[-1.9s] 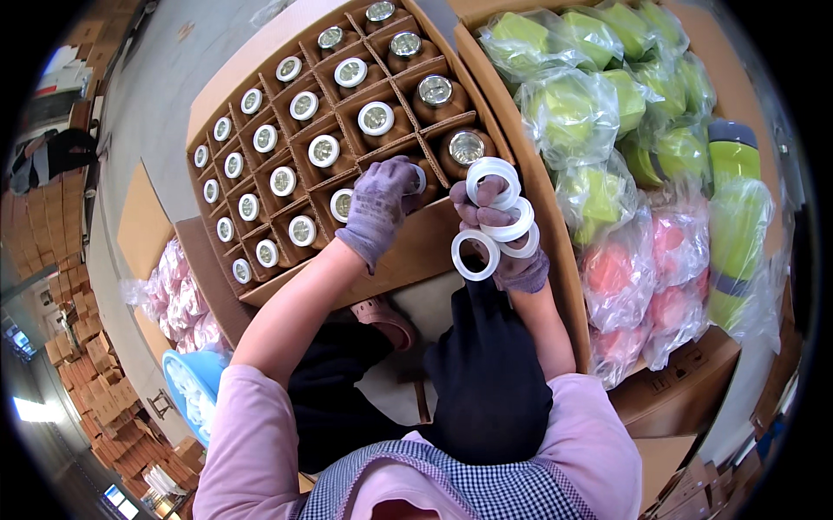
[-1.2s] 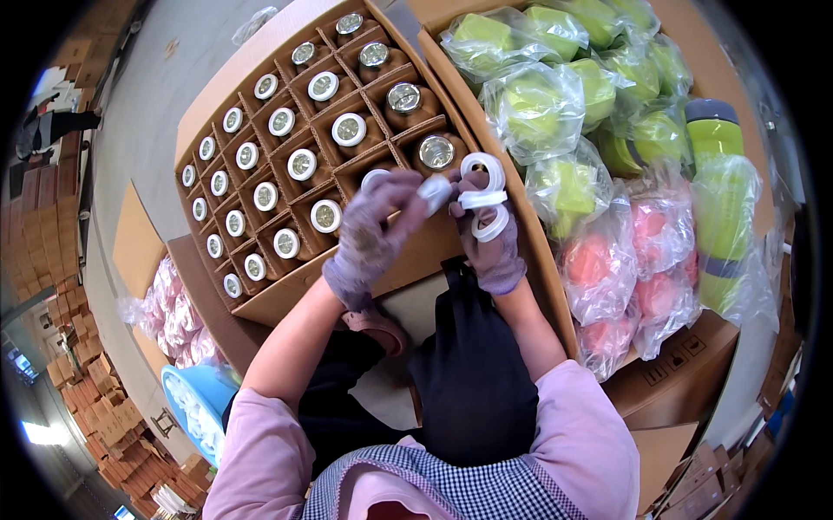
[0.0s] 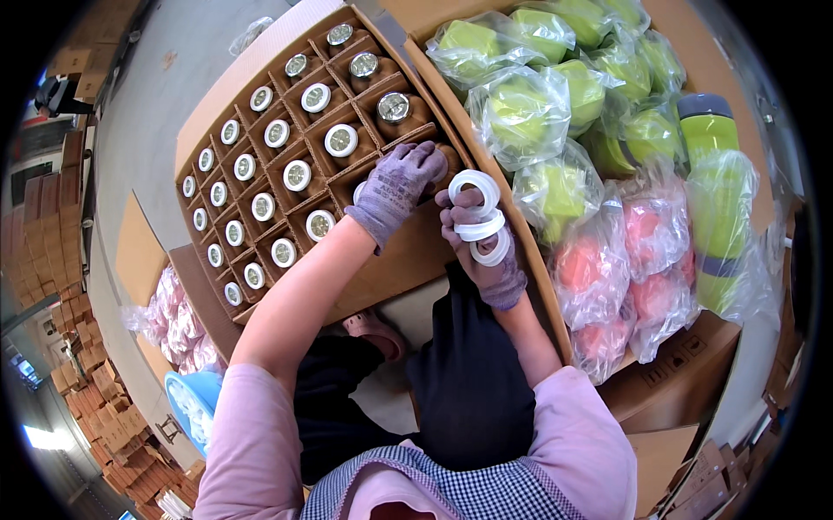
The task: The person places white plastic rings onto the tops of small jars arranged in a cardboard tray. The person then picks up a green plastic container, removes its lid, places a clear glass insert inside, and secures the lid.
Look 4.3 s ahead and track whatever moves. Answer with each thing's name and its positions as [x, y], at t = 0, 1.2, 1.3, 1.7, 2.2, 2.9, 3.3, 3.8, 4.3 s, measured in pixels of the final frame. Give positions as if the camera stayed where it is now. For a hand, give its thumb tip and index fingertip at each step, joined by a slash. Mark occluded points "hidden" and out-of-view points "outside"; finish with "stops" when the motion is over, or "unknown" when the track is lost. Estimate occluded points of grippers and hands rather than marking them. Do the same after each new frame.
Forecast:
bunch of white plastic rings: [480, 224] [449, 192] [450, 192] [448, 187] [431, 179] [439, 178] [429, 178] [446, 161] [421, 167]
white plastic ring: hidden [435, 153] [436, 151] [432, 147] [416, 142] [369, 68] [376, 68] [375, 65] [364, 64]
left hand: [426, 181]/[443, 152] [400, 122]/[400, 102] [403, 130]/[402, 114] [405, 127]/[422, 100] [406, 138]/[414, 127] [360, 65]/[366, 54] [376, 77]/[372, 52] [389, 67]/[376, 58] [406, 160]/[404, 148]
right hand: [465, 220]/[462, 195] [428, 167]/[410, 164] [429, 164]/[411, 162] [421, 160]/[405, 158] [397, 148]/[386, 151] [409, 144]/[395, 136] [419, 150]/[386, 142] [430, 123]/[404, 129] [405, 155]/[407, 119]

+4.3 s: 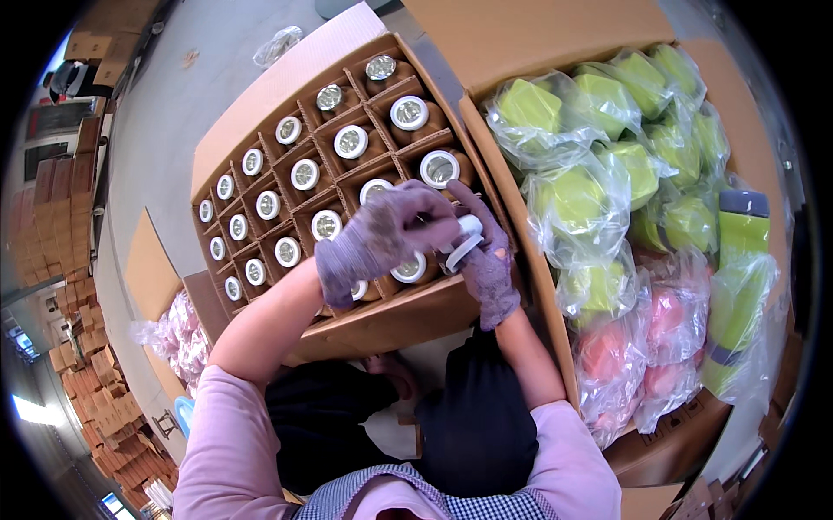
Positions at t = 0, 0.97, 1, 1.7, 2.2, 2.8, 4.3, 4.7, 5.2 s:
bunch of white plastic rings: [463, 242] [441, 267] [442, 267] [448, 258] stops
left hand: [450, 238]/[449, 223] [451, 256]/[433, 244] [458, 256]/[439, 243] [334, 103]/[327, 89] [343, 103]/[346, 77] [337, 81]/[331, 79] [373, 70]/[373, 74] [379, 66]/[379, 54] [376, 61]/[378, 53]
right hand: [449, 230]/[452, 185] [446, 250]/[441, 191] [445, 251]/[443, 190] [453, 252]/[438, 201] [453, 253]/[432, 203] [450, 249]/[434, 203] [452, 224]/[449, 193] [446, 230]/[441, 199] [442, 231]/[437, 203]

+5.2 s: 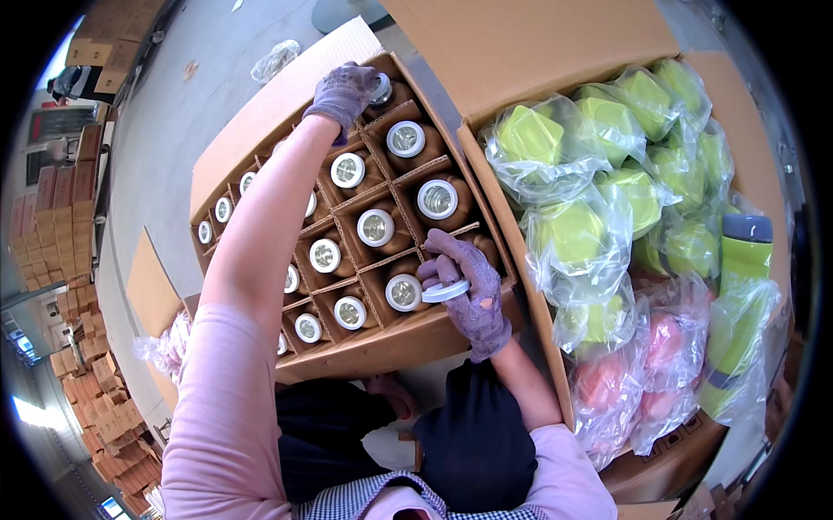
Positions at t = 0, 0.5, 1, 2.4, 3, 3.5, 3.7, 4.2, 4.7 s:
bunch of white plastic rings: [445, 291] [440, 291] [444, 294] [463, 244] hidden hidden hidden hidden hidden
blue basin of white rings: hidden hidden hidden [225, 468] [225, 468] [231, 482] [224, 484] outside outside
left hand: [372, 82]/[374, 72] [381, 99]/[369, 80] [369, 99]/[382, 71] [373, 277]/[347, 240] [219, 482]/[209, 476] [256, 491]/[261, 472] [252, 479]/[248, 462] outside outside
right hand: [439, 264]/[434, 236] [435, 265]/[427, 238] [436, 264]/[427, 239] [461, 240]/[461, 208] [257, 511]/[236, 484] [273, 436]/[263, 423] [272, 417]/[265, 403] [285, 436]/[275, 423] [284, 438]/[274, 425]

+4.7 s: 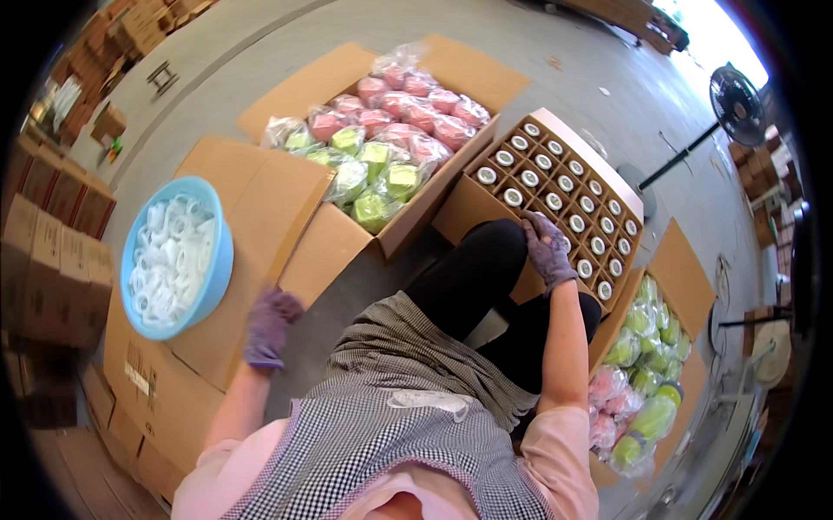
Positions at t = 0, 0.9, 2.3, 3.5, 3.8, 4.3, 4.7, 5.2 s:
green plastic container in a clear bag: [647, 426] [647, 426] [630, 423] [514, 313] [503, 314] [525, 331] [536, 322] [540, 316]
grey plastic lid: [672, 389] [672, 389] [664, 395] [566, 253] [559, 258] [562, 273] [566, 268] [572, 268]
left hand: [262, 285]/[281, 283] [524, 207]/[529, 205] [621, 326]/[628, 324] [439, 358]/[457, 310] [447, 282]/[463, 269] [561, 258]/[565, 253] [581, 239]/[591, 234] [555, 228]/[566, 234]
right hand: [523, 221]/[522, 211] [649, 427]/[673, 442] [654, 389]/[665, 393] [542, 254]/[576, 234] [472, 382]/[505, 339] [577, 254]/[574, 245] [572, 254]/[568, 238] [610, 239]/[594, 214]

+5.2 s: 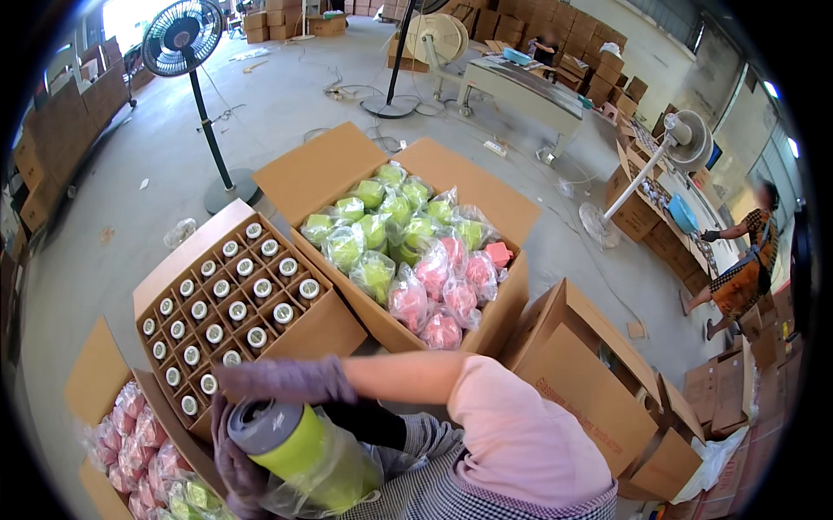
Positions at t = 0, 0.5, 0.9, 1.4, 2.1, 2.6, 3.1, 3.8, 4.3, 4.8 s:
white plastic ring: [308, 289] [308, 289] [308, 289] [308, 289] [308, 289] [308, 289] [308, 289] [308, 289] [307, 289] [290, 326]
green plastic container in a clear bag: [315, 461] [342, 461] [321, 469] [301, 462] [292, 480] [312, 481] [312, 462] stops
grey plastic lid: [264, 421] [289, 416] [281, 422] [260, 418] [253, 429] [260, 418] [198, 365] [219, 350] [221, 363] [186, 337]
silvery glass insert: [308, 292] [308, 292] [308, 292] [308, 292] [308, 292] [308, 292] [308, 292] [308, 292] [308, 297] [181, 324]
left hand: [224, 439]/[232, 408] [286, 434]/[265, 387] [283, 460]/[253, 407] [301, 457]/[265, 406] [269, 449]/[212, 394] [284, 437]/[232, 383] [230, 384]/[197, 352] [231, 370]/[186, 340] [204, 361]/[211, 352] [162, 318]/[205, 287]
right hand: [233, 367]/[213, 359] [250, 391]/[229, 386] [225, 358]/[219, 358] [236, 361]/[225, 363] [237, 355]/[213, 334] [240, 342]/[212, 338] [202, 316]/[198, 323] [235, 331]/[236, 340] [308, 298]/[293, 284] [226, 352]/[189, 325]

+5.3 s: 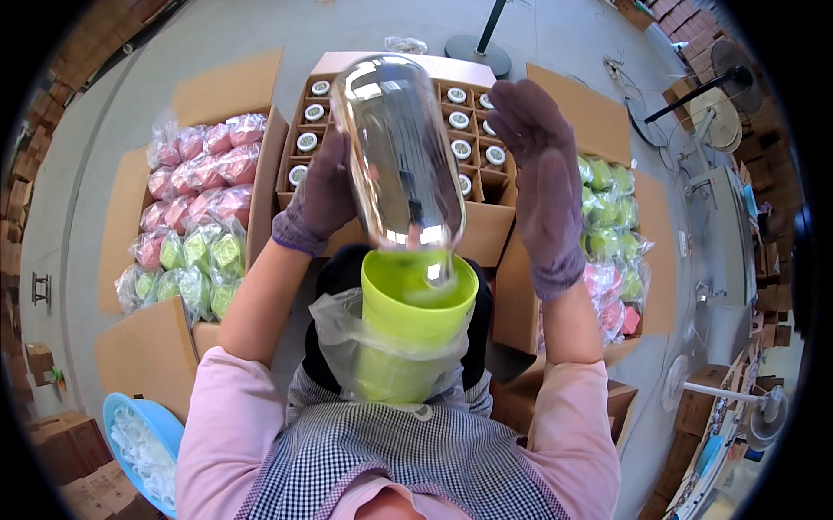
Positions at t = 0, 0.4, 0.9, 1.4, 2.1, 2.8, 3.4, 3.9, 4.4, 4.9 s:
green plastic container in a clear bag: [410, 325] [410, 325] [410, 325] [410, 325] [410, 325] [410, 325] [410, 325] [410, 325] [435, 361] [391, 404]
grey plastic lid: [372, 149] [347, 175] [363, 173] [423, 267] [421, 265] [419, 266] [415, 267] [414, 263] [496, 301] [434, 349]
silvery glass insert: [397, 162] [412, 278] [405, 298] hidden hidden hidden hidden hidden hidden hidden
left hand: [328, 135]/[389, 129] [325, 179]/[317, 139] [319, 176]/[340, 147] [425, 315]/[444, 252] [400, 292]/[416, 249] [407, 295]/[425, 249] [391, 272]/[408, 214] [349, 197]/[348, 180] [431, 344]/[423, 289] [389, 423]/[413, 312]
right hand: [549, 162]/[519, 90] [417, 271]/[399, 237] [424, 299]/[391, 282] [469, 197]/[421, 202] [455, 168]/[385, 204] [448, 192]/[391, 213] [473, 185]/[425, 185] [477, 221]/[452, 189] [470, 345]/[463, 248] [457, 422]/[403, 329]

